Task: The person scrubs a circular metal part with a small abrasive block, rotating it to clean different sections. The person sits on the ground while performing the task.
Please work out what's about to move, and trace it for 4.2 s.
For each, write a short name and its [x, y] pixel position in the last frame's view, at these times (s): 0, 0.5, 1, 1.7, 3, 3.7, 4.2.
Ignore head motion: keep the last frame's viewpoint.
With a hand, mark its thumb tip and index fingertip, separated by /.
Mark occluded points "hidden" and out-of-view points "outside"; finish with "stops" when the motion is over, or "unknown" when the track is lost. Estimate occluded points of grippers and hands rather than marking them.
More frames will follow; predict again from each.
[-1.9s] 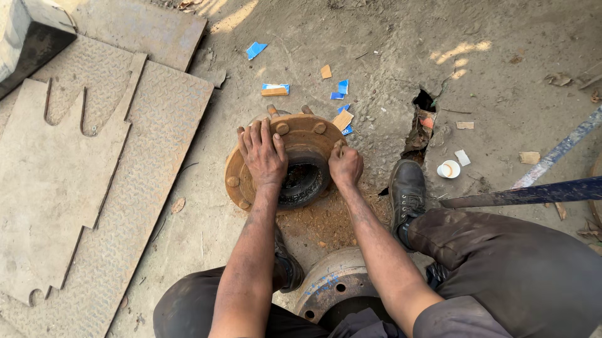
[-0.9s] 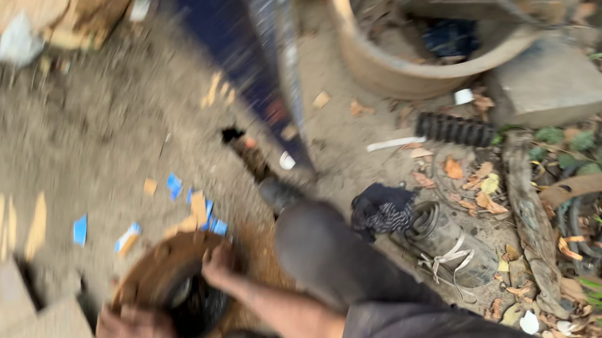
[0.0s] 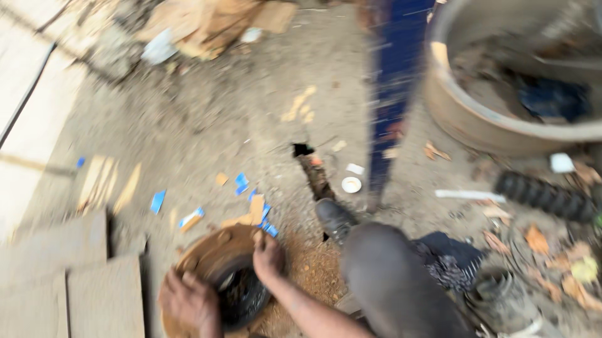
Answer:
rusty round wheel hub with studs: [224, 282] [203, 298] [206, 297] [203, 297] [206, 297] [213, 294] [215, 293]
small brown abrasive block: [259, 236] [261, 238] [254, 238] [230, 232] [236, 253] [260, 234] [266, 238]
right hand: [259, 237]/[262, 243] [262, 236]/[265, 242] [255, 237]/[261, 247] [229, 231]/[235, 234] [234, 254]/[239, 256] [260, 231]/[268, 238] [267, 235]/[270, 237]

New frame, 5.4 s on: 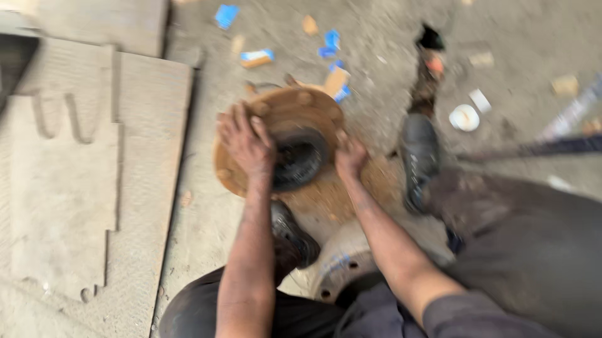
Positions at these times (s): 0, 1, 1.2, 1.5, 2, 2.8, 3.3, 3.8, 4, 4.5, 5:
small brown abrasive block: [341, 137] [350, 131] [351, 132] [343, 142] [348, 138] [352, 138] [342, 143] [344, 144] [346, 161] [348, 144] [343, 167]
right hand: [345, 133]/[346, 143] [351, 131]/[355, 141] [352, 131]/[355, 142] [344, 140]/[352, 152] [352, 139]/[350, 149] [352, 143]/[349, 152] [344, 144]/[347, 150] [347, 149]/[343, 158] [350, 154]/[345, 162] [352, 143]/[346, 153] [350, 154]/[345, 160]

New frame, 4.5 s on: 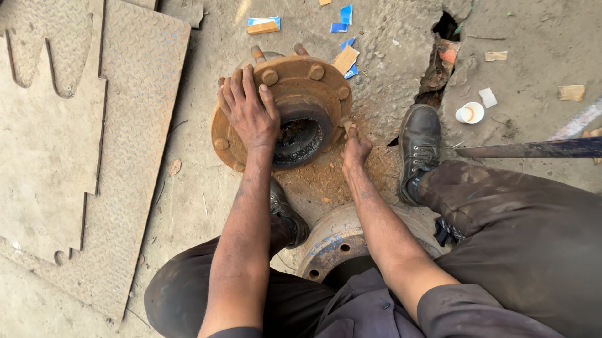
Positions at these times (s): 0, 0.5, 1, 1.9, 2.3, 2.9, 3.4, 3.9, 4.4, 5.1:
small brown abrasive block: [349, 127] [340, 150] [348, 127] [353, 122] [350, 128] [350, 131] [339, 134] [345, 132] [333, 147] [342, 132]
right hand: [353, 126]/[346, 135] [349, 137]/[344, 142] [352, 127]/[345, 138] [355, 123]/[350, 126] [353, 132]/[350, 129] [352, 132]/[343, 134] [342, 135]/[334, 138] [346, 135]/[340, 138] [340, 140]/[331, 140] [343, 135]/[337, 136]

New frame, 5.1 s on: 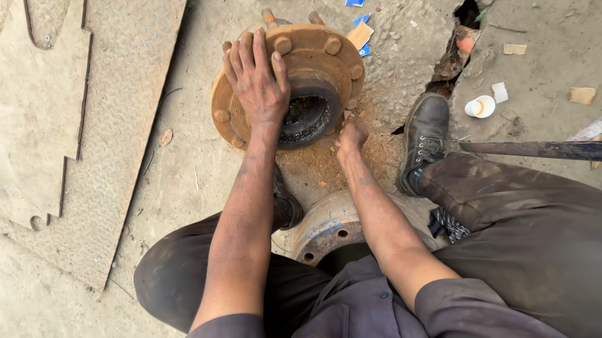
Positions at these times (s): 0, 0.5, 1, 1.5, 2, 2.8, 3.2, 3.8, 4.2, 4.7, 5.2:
small brown abrasive block: [348, 115] [350, 115] [339, 130] [344, 123] [348, 112] [349, 96] [324, 70] [330, 66] [333, 68] [308, 35] [309, 38]
left hand: [275, 53]/[258, 30] [274, 50]/[256, 27] [273, 54]/[256, 31] [273, 53]/[257, 30] [275, 55]/[258, 31] [276, 58]/[258, 34] [276, 57]/[259, 35] [273, 59]/[258, 37] [271, 61]/[258, 36] [254, 61]/[239, 41] [255, 59]/[243, 44]
right hand: [350, 118]/[343, 119] [352, 117]/[345, 116] [341, 127]/[340, 134] [346, 125]/[342, 126] [349, 115]/[341, 120] [351, 93]/[352, 108] [328, 65]/[332, 89] [337, 62]/[339, 81] [333, 65]/[339, 81] [312, 34]/[320, 39] [307, 38]/[318, 47]

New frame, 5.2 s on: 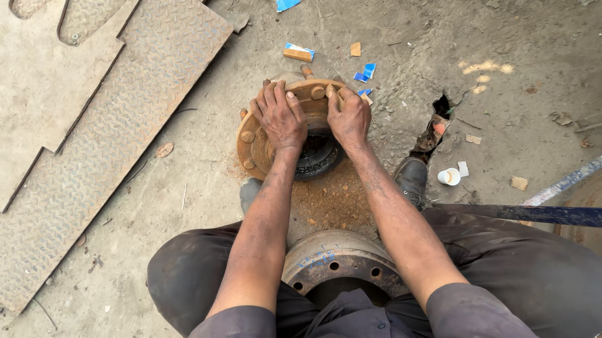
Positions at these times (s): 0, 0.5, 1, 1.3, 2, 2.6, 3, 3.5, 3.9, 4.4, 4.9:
small brown abrasive block: [332, 92] [345, 91] [348, 90] [351, 91] [336, 96] [330, 98] [313, 93] [328, 101] [320, 94] [320, 95] [313, 98]
right hand: [331, 92]/[337, 101] [345, 90]/[348, 102] [345, 88]/[346, 94] [347, 86]/[351, 92] [337, 94]/[340, 94] [332, 95]/[335, 102] [316, 95]/[319, 101] [332, 99]/[334, 108] [324, 95]/[327, 108] [324, 94]/[327, 100] [320, 96]/[321, 100]

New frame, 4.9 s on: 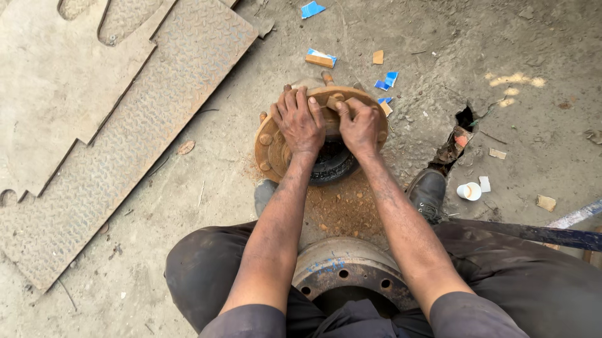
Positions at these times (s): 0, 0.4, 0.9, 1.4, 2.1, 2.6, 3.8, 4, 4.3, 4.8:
small brown abrasive block: [334, 104] [341, 104] [336, 106] [345, 107] [349, 119] [372, 123] [372, 109] [369, 108] [367, 115] [366, 117]
right hand: [342, 103]/[341, 107] [347, 104]/[350, 108] [342, 105]/[344, 113] [350, 106]/[348, 116] [356, 119]/[352, 127] [377, 125]/[368, 132] [375, 108]/[375, 115] [368, 110]/[368, 118] [368, 118]/[368, 124] [367, 116]/[366, 127]

